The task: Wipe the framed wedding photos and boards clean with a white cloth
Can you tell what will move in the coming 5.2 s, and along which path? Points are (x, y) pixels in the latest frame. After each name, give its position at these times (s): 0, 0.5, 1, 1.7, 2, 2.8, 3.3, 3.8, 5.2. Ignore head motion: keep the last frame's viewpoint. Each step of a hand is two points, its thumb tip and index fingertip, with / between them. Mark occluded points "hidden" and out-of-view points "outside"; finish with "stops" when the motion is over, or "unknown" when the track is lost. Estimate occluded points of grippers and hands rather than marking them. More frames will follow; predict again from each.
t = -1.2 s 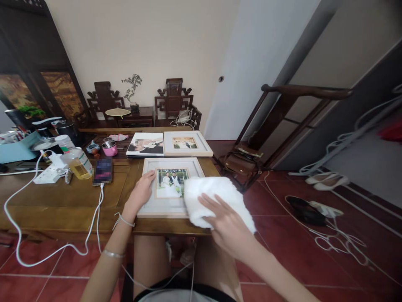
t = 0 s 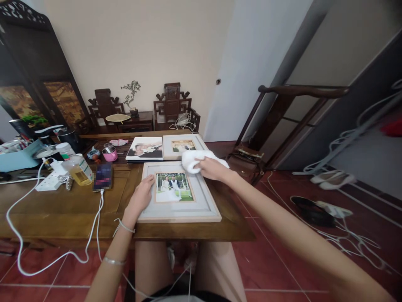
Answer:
white cloth: (202, 162) (220, 204) (200, 165) (197, 168) (193, 176) (189, 162) (193, 204) (188, 167) (194, 203)
right hand: (203, 170)/(192, 173) (230, 225)/(205, 219) (198, 177)/(188, 173) (192, 182)/(181, 174) (191, 190)/(178, 185) (189, 173)/(178, 166) (222, 218)/(188, 213) (193, 178)/(177, 178) (194, 222)/(172, 219)

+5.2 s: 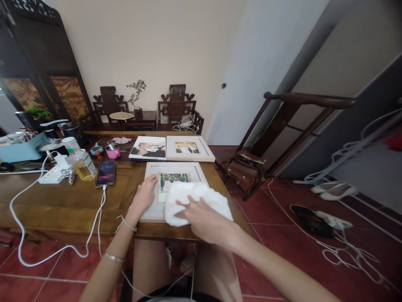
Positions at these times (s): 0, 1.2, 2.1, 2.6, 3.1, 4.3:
white cloth: (197, 204) (207, 218) (220, 205) (205, 168) (168, 163) (202, 180)
right hand: (197, 223)/(173, 219) (200, 240)/(197, 246) (231, 229)/(205, 220) (206, 181)/(192, 174) (162, 171)/(154, 170) (204, 196)/(187, 188)

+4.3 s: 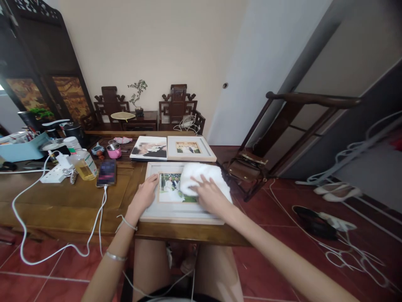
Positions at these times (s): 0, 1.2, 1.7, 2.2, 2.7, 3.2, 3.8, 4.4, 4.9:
white cloth: (203, 180) (193, 168) (187, 200) (183, 177) (183, 170) (174, 193) (208, 204) (175, 177) (182, 173)
left hand: (149, 190)/(162, 178) (149, 190)/(161, 178) (150, 189)/(160, 177) (152, 187)/(161, 177) (154, 181)/(160, 173) (149, 173)/(155, 168) (153, 184)/(162, 179) (150, 188)/(157, 170) (156, 187)/(164, 179)
right hand: (205, 196)/(188, 188) (191, 180)/(178, 175) (192, 219)/(170, 213) (183, 191)/(167, 189) (183, 183)/(166, 177) (168, 209)/(153, 205) (205, 223)/(184, 214) (168, 190)/(159, 189) (184, 184)/(166, 178)

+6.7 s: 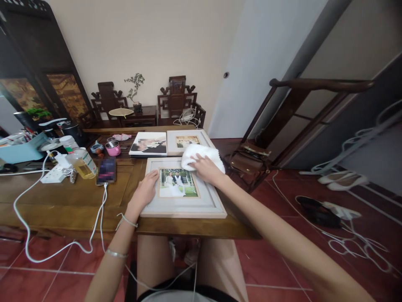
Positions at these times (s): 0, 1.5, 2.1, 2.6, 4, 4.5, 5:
white cloth: (202, 159) (202, 163) (185, 159) (223, 205) (199, 163) (203, 208) (191, 160)
right hand: (201, 170)/(189, 166) (204, 177)/(189, 168) (185, 169)/(174, 168) (236, 229)/(205, 219) (195, 177)/(183, 169) (204, 226)/(179, 223) (189, 173)/(176, 168)

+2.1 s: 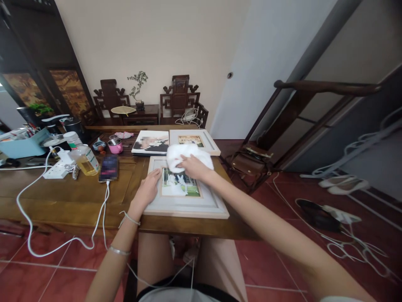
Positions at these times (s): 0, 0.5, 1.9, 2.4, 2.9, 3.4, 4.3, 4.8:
white cloth: (188, 158) (227, 205) (203, 162) (206, 207) (195, 160) (191, 197) (190, 189) (215, 170)
right hand: (189, 168)/(177, 167) (240, 229)/(208, 219) (199, 176)/(186, 168) (208, 225)/(183, 221) (193, 172)/(179, 167) (195, 211)/(172, 211) (189, 210)/(175, 208) (218, 181)/(202, 180)

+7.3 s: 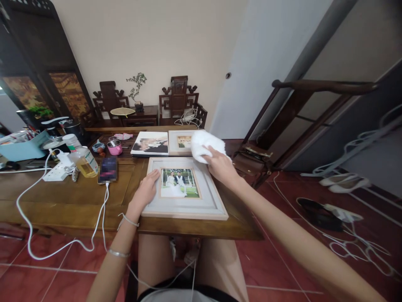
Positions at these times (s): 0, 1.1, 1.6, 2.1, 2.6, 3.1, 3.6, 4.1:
white cloth: (209, 147) (199, 163) (192, 202) (187, 165) (189, 195) (175, 172) (202, 205) (210, 173)
left hand: (152, 183)/(162, 173) (152, 183)/(161, 173) (152, 184)/(162, 173) (153, 183)/(162, 173) (153, 184)/(162, 173) (149, 171)/(151, 162) (158, 180)/(162, 172) (152, 188)/(163, 174)
right hand: (213, 165)/(199, 158) (198, 173)/(184, 167) (200, 223)/(172, 213) (188, 179)/(171, 175) (194, 213)/(169, 206) (171, 187)/(154, 180) (203, 229)/(179, 220) (212, 189)/(194, 178)

